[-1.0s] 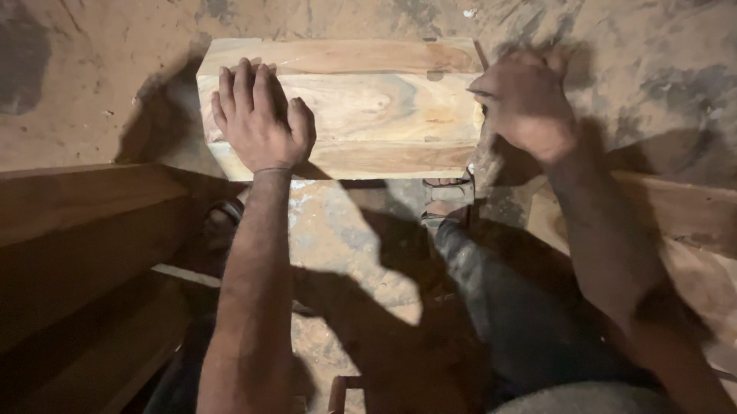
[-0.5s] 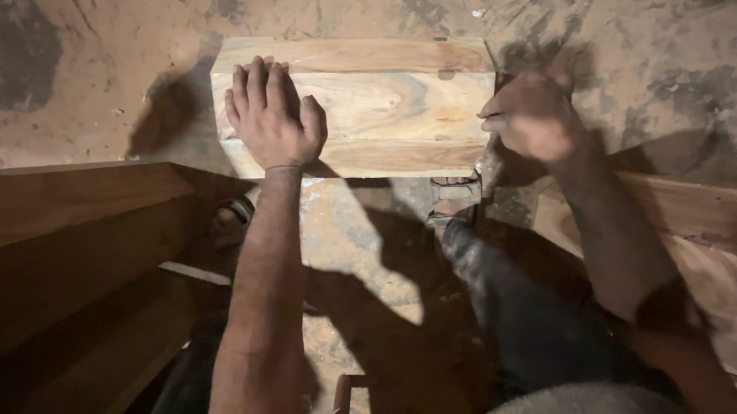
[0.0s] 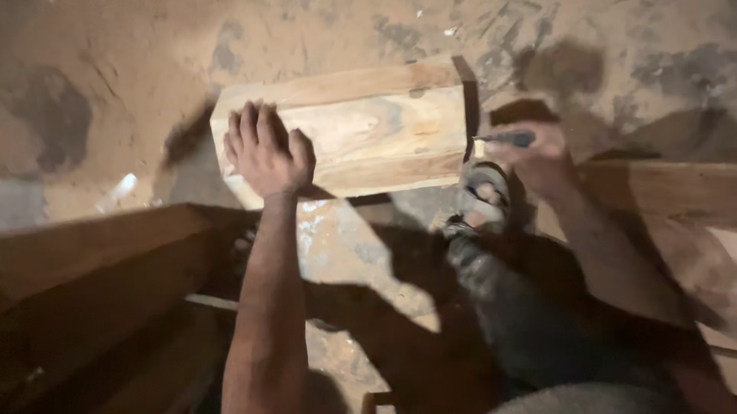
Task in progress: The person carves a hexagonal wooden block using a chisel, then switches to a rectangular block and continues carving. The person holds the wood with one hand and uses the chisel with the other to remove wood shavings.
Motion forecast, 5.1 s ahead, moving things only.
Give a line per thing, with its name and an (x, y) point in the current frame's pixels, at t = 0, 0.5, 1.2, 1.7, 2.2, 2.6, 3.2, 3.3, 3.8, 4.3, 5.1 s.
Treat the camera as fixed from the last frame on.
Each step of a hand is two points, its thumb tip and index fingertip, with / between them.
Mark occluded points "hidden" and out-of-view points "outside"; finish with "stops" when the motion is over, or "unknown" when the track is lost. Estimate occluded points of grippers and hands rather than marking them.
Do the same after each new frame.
pale faceted wooden block: (343, 131) (345, 137) (360, 165) (315, 173) (347, 178) (394, 199) (391, 152) (384, 136) (353, 139) (314, 232) (342, 258)
small blue-grey scraper blade with putty: (504, 139) (512, 199) (513, 204) (496, 141) (464, 115) (519, 61) outside outside outside (431, 119) (477, 127)
left hand: (297, 123)/(266, 93) (281, 118)/(249, 95) (418, 203)/(420, 147) (230, 190)/(199, 169) (231, 178)/(210, 178) (260, 185)/(287, 188) (235, 133)/(232, 138) (224, 119)/(223, 122) (225, 136)/(216, 124) (208, 187)/(221, 181) (389, 225)/(377, 152)
right hand: (492, 151)/(490, 145) (501, 192)/(500, 181) (511, 188)/(506, 180) (503, 114)/(492, 102) (465, 95)/(461, 108) (520, 46)/(518, 41) outside outside outside (436, 89)/(427, 89) (501, 131)/(471, 125)

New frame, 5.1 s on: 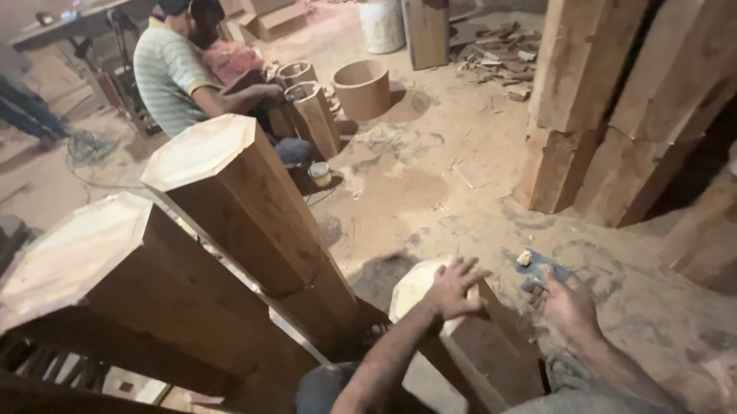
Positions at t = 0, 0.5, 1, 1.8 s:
pale faceted wooden block: (451, 322) (476, 340) (433, 307) (452, 315)
small blue-grey scraper blade with putty: (538, 267) (550, 264) (559, 261) (532, 333)
left hand: (485, 308)/(489, 271) (527, 389)/(539, 349) (458, 274)/(426, 257) (445, 377)/(418, 314)
right hand: (548, 268)/(536, 268) (557, 260)/(547, 256) (562, 257)/(554, 253) (533, 335)/(524, 325)

